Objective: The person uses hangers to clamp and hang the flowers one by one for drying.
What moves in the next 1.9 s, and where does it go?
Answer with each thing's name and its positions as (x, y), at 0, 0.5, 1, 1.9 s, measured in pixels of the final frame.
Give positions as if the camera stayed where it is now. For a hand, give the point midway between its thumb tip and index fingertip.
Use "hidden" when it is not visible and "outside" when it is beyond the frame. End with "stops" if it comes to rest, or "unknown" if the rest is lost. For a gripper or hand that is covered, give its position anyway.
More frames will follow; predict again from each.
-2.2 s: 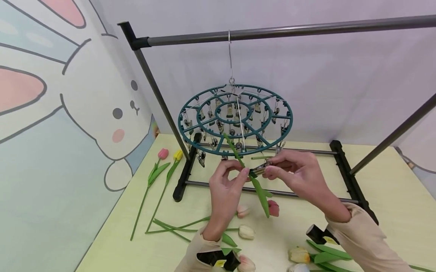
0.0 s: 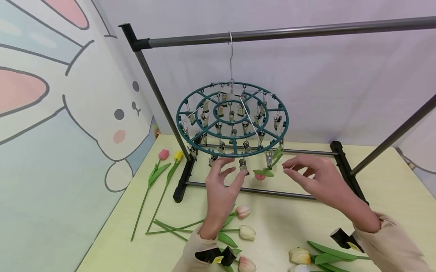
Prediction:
right hand: (287, 171) (300, 182) (310, 193) (328, 219)

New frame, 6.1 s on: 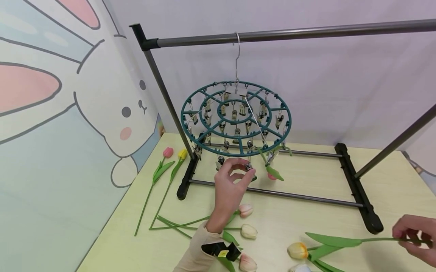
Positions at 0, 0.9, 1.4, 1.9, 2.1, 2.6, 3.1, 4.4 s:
yellow-orange tulip: (361, 241) (352, 218) (339, 212) (325, 207) (320, 204) (306, 200) (295, 197) (281, 200)
left hand: (253, 168) (252, 169) (254, 168) (253, 169) (254, 170) (257, 173) (267, 181) (291, 197)
right hand: (405, 244) (389, 217) (378, 214) (361, 207) (353, 205) (335, 201) (318, 195) (289, 192)

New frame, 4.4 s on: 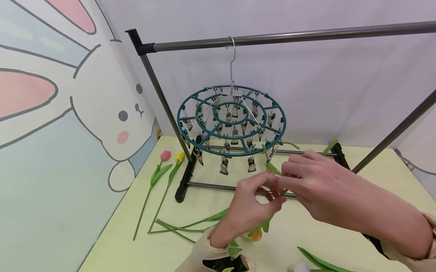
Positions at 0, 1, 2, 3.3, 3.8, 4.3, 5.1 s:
yellow-orange tulip: (278, 198) (260, 186) (244, 182) (237, 176) (238, 175) (240, 172) (240, 169)
left hand: (287, 195) (268, 185) (249, 175) (242, 171) (240, 170) (240, 166) (239, 164)
right hand: (285, 189) (284, 189) (264, 171) (252, 168) (257, 165) stops

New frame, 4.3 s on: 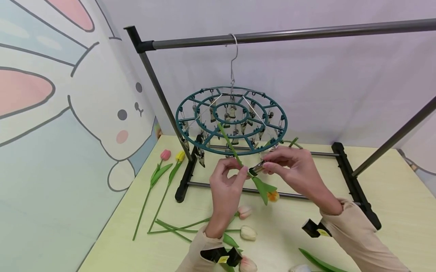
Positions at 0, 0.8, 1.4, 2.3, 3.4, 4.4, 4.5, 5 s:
yellow-orange tulip: (251, 175) (250, 172) (254, 172) (254, 173) (263, 173) stops
left hand: (245, 167) (244, 165) (248, 166) (251, 171) (233, 166) (244, 170) (245, 170) (247, 171)
right hand: (265, 165) (266, 166) (266, 166) (265, 165) (277, 170) (294, 189) (296, 191) (302, 203)

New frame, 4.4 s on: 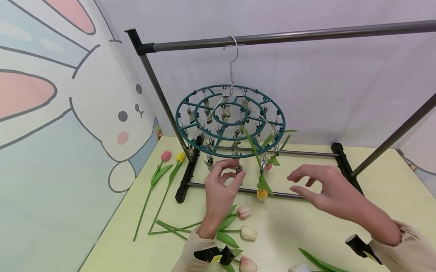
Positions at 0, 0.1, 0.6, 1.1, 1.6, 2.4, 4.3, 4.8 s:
left hand: (243, 170) (245, 170) (246, 171) (247, 171) (251, 172) (255, 176) stops
right hand: (293, 188) (295, 191) (301, 202) (312, 216) (327, 235) (348, 260) unknown

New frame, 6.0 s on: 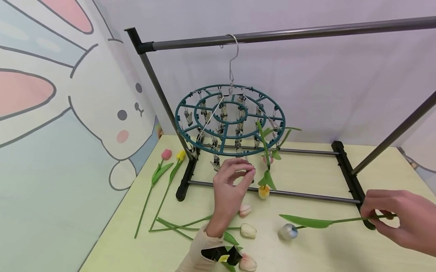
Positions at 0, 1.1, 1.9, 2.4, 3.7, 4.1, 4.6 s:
blue-white tulip: (334, 221) (309, 200) (294, 191) (290, 190) (247, 179) (229, 175) (220, 175)
left hand: (256, 173) (254, 173) (258, 179) (271, 183) (251, 179) (231, 174) (220, 171)
right hand: (373, 225) (343, 203) (324, 191) (313, 181) (266, 169) (241, 161) (254, 158)

